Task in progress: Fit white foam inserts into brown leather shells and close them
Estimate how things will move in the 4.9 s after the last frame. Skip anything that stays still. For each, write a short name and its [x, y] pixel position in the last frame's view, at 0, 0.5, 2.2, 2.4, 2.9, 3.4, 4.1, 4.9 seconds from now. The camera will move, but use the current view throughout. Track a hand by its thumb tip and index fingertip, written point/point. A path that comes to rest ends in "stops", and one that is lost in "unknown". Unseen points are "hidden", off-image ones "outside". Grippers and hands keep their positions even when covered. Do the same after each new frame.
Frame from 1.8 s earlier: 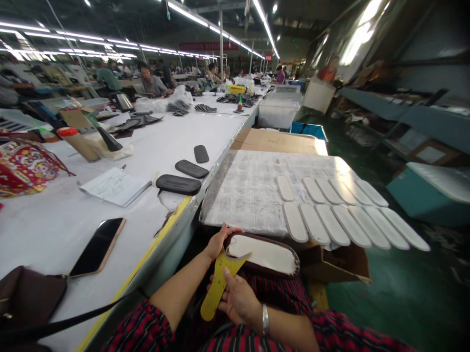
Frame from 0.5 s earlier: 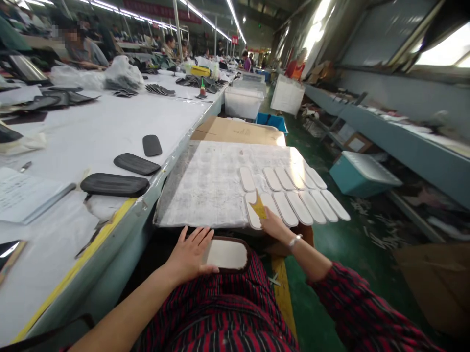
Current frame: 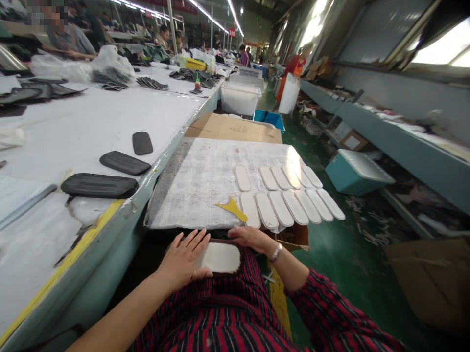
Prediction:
brown leather shell: [214, 266] [208, 265] [193, 249] [193, 249] [193, 249] [193, 249] [211, 266] [211, 268]
white foam insert: [217, 257] [212, 258] [194, 252] [194, 252] [194, 252] [194, 252] hidden hidden
oval brown leather panel: [100, 184] [100, 184] [93, 186] [97, 186] [102, 200] [209, 267] [208, 258] [209, 258]
left hand: [211, 272]/[211, 237] [220, 273]/[216, 238] [126, 197]/[112, 182] [117, 180]/[113, 183] [91, 203]/[79, 196] [163, 262]/[166, 270] [169, 251]/[164, 266] [170, 250]/[164, 267]
right hand: [234, 226]/[229, 229] [233, 243]/[226, 243] unknown

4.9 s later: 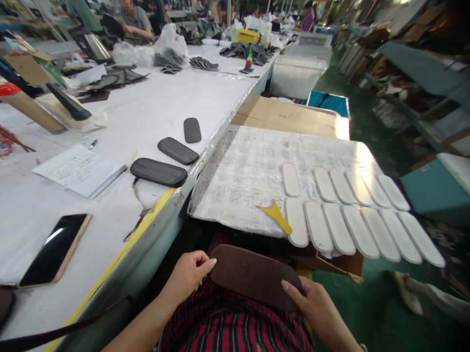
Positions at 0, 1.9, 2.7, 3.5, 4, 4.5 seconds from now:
brown leather shell: [254, 286] hidden [244, 278] [252, 285] [244, 279] [247, 277]
oval brown leather panel: [254, 277] hidden [246, 274] [249, 276] [244, 271] [248, 272]
right hand: [282, 280]/[281, 291] [324, 292]/[320, 284] [274, 329]/[278, 274] [220, 312]/[216, 264] [245, 310]/[244, 262] [274, 309]/[280, 262]

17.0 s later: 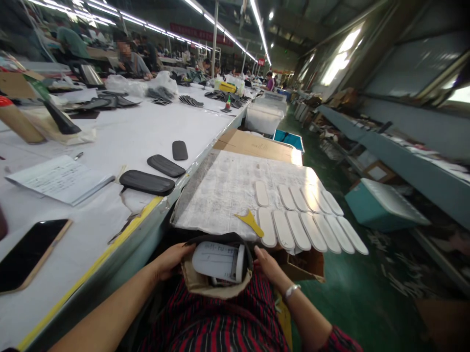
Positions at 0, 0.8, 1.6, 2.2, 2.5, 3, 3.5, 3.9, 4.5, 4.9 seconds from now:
brown leather shell with beige lining: [217, 284] [218, 279] [220, 269] [228, 278] [227, 282] [227, 277] stops
oval plastic mold with metal hinge: [218, 262] [220, 261] [221, 258] [229, 263] [228, 265] [227, 261] stops
left hand: [199, 245]/[201, 249] [202, 248]/[203, 251] [208, 241]/[213, 247] [196, 259]/[199, 254] [198, 259]/[198, 244] [208, 243]/[209, 247] [198, 251]/[189, 261] [195, 253]/[187, 266] [194, 245]/[191, 258] [192, 249]/[187, 261]

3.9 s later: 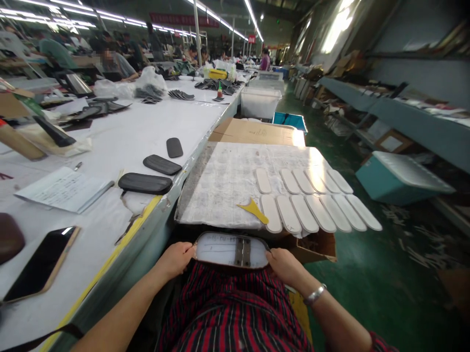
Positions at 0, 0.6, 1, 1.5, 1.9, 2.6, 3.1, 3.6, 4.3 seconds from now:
left hand: [197, 245]/[192, 258] [196, 238]/[195, 250] [195, 242]/[192, 253] [203, 244]/[194, 254] [204, 249]/[195, 254] [209, 246]/[203, 239] [253, 269]/[262, 259] [197, 245]/[193, 251] [200, 243]/[190, 255]
right hand: [267, 256]/[270, 264] [269, 258]/[270, 273] [269, 261]/[269, 268] [271, 255]/[270, 265] [269, 263]/[269, 268] [269, 253]/[271, 268] [263, 243]/[269, 255] [267, 257]/[270, 272] [266, 253]/[271, 269]

